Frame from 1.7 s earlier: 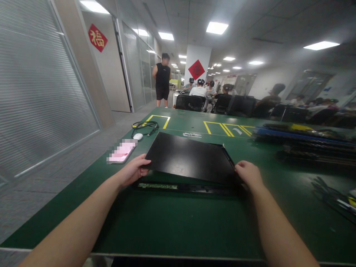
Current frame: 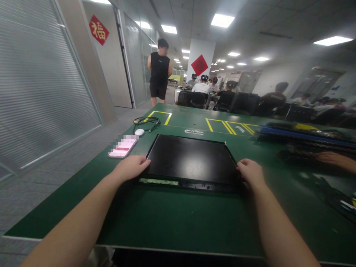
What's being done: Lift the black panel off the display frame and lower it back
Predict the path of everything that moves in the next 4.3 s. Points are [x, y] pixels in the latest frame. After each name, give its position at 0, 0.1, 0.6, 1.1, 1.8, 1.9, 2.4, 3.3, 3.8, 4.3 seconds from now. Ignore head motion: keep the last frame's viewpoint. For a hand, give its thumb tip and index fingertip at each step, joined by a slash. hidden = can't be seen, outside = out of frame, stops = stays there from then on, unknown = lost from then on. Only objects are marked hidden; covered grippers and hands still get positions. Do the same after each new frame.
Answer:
left hand: [151, 162]/[145, 170] [151, 162]/[145, 170] [151, 163]/[142, 171] [150, 161]/[143, 169] [149, 176]/[151, 161] [149, 176]/[152, 161] [150, 175]/[154, 163] [147, 160]/[145, 157] [146, 159]/[150, 157] [147, 155]/[148, 150]

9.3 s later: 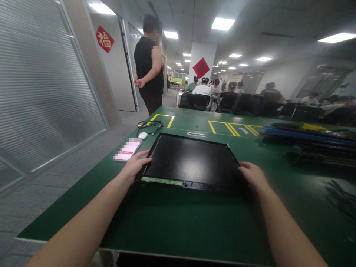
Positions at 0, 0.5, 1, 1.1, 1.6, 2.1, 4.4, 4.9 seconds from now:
left hand: [152, 161]/[150, 151] [151, 159]/[150, 151] [154, 159]/[149, 150] [155, 159]/[149, 149] [158, 159]/[157, 151] [157, 156]/[158, 147] [160, 173]/[160, 162] [161, 173]/[160, 163]

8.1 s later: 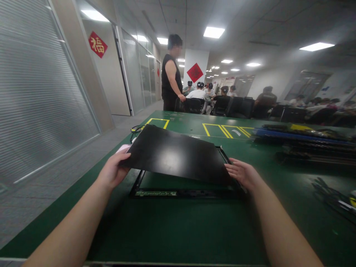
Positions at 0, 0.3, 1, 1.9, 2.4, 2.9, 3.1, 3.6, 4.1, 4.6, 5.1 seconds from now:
black flat panel: [178, 154] [180, 154] [187, 158] [186, 158] [187, 159] [186, 159] [186, 160] [187, 162] [187, 162] [187, 162] [187, 165]
left hand: [133, 155]/[137, 147] [138, 156]/[141, 147] [147, 160]/[150, 153] [146, 159]/[149, 153] [149, 161]/[152, 153] [148, 162]/[151, 154] [148, 164]/[151, 154] [149, 161]/[152, 154] [149, 163]/[151, 154] [148, 162]/[150, 153] [149, 163]/[150, 157]
right hand: [232, 164]/[229, 159] [234, 163]/[231, 159] [236, 162]/[236, 162] [236, 163]/[235, 162] [235, 164]/[235, 164] [231, 166]/[231, 167] stops

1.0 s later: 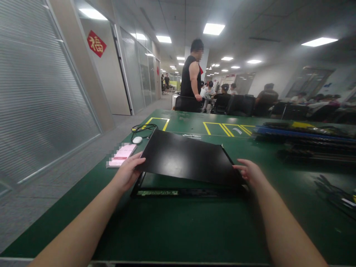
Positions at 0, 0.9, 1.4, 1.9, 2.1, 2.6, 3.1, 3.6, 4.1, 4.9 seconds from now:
black flat panel: [188, 157] [188, 157] [188, 158] [188, 158] [187, 159] [188, 161] [188, 161] [188, 161] [188, 164] [189, 166]
left hand: [148, 160]/[151, 153] [147, 159]/[150, 153] [150, 160]/[153, 153] [150, 162]/[152, 154] [149, 164]/[152, 154] [151, 161]/[153, 153] [150, 162]/[152, 154] [149, 161]/[151, 153] [151, 163]/[151, 157] [151, 168]/[151, 165]
right hand: [238, 161]/[237, 160] [237, 161]/[236, 160] [236, 163]/[237, 163] [232, 165]/[232, 166] stops

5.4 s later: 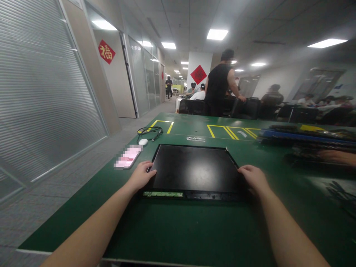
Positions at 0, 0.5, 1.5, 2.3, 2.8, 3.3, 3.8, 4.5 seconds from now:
left hand: [157, 171]/[155, 167] [155, 170]/[155, 163] [153, 189]/[161, 170] [155, 187]/[161, 171] [152, 171]/[151, 164] [150, 170]/[152, 169] [150, 164]/[152, 161] [151, 163]/[149, 154]

